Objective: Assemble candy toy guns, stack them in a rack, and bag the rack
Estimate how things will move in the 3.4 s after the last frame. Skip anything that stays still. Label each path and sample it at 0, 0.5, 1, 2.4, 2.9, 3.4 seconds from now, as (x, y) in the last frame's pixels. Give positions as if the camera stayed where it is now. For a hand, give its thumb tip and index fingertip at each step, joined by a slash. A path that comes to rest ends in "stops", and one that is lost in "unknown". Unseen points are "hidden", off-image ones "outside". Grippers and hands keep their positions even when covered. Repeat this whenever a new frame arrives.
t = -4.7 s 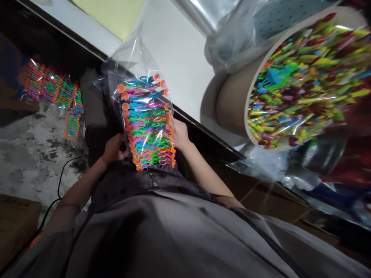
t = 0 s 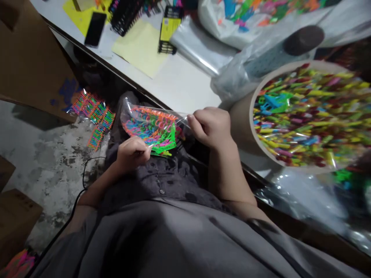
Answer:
clear bag of colorful toy guns: (152, 131) (143, 98) (137, 104) (128, 117) (130, 118) (133, 116)
left hand: (150, 144)/(144, 150) (132, 77)/(125, 85) (127, 120)/(119, 121) unknown
right hand: (184, 116)/(199, 127) (190, 89)/(209, 102) (178, 110)/(190, 122) (161, 115)/(164, 121) (163, 116)/(166, 122) (166, 118)/(172, 126)

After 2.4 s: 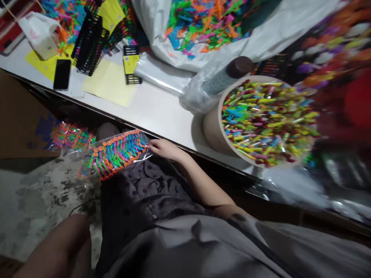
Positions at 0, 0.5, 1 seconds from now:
right hand: (148, 147)/(152, 151) (150, 147)/(154, 151) (153, 149)/(161, 154)

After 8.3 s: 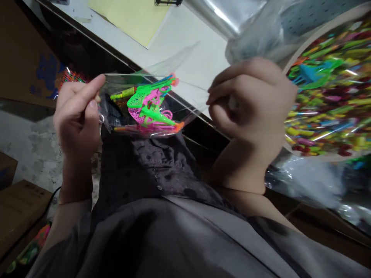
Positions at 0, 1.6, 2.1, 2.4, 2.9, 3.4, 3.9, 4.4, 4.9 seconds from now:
clear bag of colorful toy guns: (148, 104) (137, 107) (126, 109) (127, 110) (131, 107) (132, 111) (128, 114) (128, 113) (112, 110)
left hand: (93, 105)/(106, 80) (116, 130)/(116, 107) (89, 105)/(98, 116) (75, 98)/(91, 108) (59, 94)/(67, 108) (47, 107)/(59, 120) (150, 119)/(144, 119) (135, 114)/(131, 118) (103, 111)/(102, 114)
right hand: (217, 98)/(210, 109) (164, 85)/(145, 76) (149, 109)/(144, 93) (168, 112)/(164, 108) (179, 102)/(175, 105) (177, 108)/(171, 109) (177, 113)/(172, 114) (175, 112)/(169, 112) (175, 99)/(171, 100)

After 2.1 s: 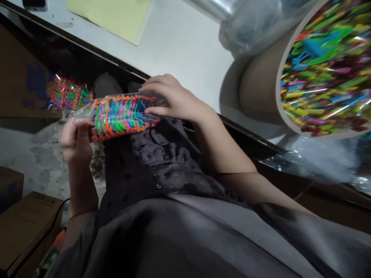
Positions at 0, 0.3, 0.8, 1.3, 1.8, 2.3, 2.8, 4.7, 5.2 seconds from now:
clear bag of colorful toy guns: (122, 115) (121, 117) (114, 116) (114, 119) (117, 119) (119, 120) (119, 118) hidden hidden
left hand: (84, 120)/(94, 128) (68, 114)/(86, 121) (51, 113)/(61, 125) (40, 128)/(55, 138) (148, 122)/(143, 122) (132, 118)/(128, 121) (99, 121)/(99, 123) unknown
right hand: (146, 111)/(139, 95) (166, 109)/(161, 105) (176, 99)/(172, 101) (174, 105)/(169, 106) (176, 111)/(170, 112) (174, 110)/(167, 110) (172, 97)/(167, 98) (125, 41)/(125, 45) (122, 33)/(127, 45)

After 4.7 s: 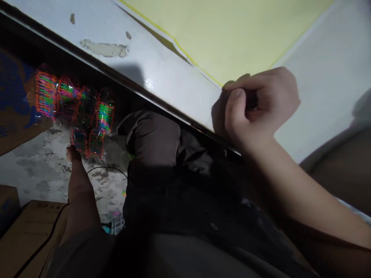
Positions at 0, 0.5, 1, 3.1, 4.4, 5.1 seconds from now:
black plastic rack with yellow label: outside outside outside (266, 19) (301, 93) (307, 105)
right hand: (240, 91)/(223, 90) (250, 83)/(223, 87) (222, 72)/(212, 72) (261, 103)/(271, 76) (313, 121)/(298, 102) unknown

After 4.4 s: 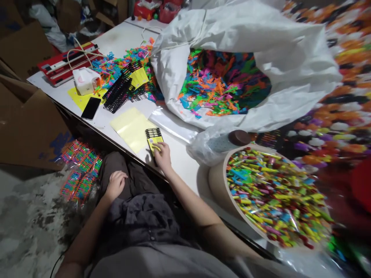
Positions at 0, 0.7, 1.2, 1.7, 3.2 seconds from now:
stack of black plastic racks: (124, 88) (132, 84) (136, 81) hidden (139, 132)
left hand: (123, 178)/(127, 178) (108, 184)/(115, 184) (107, 184)/(114, 183) (106, 183)/(113, 183) (137, 142)/(127, 131)

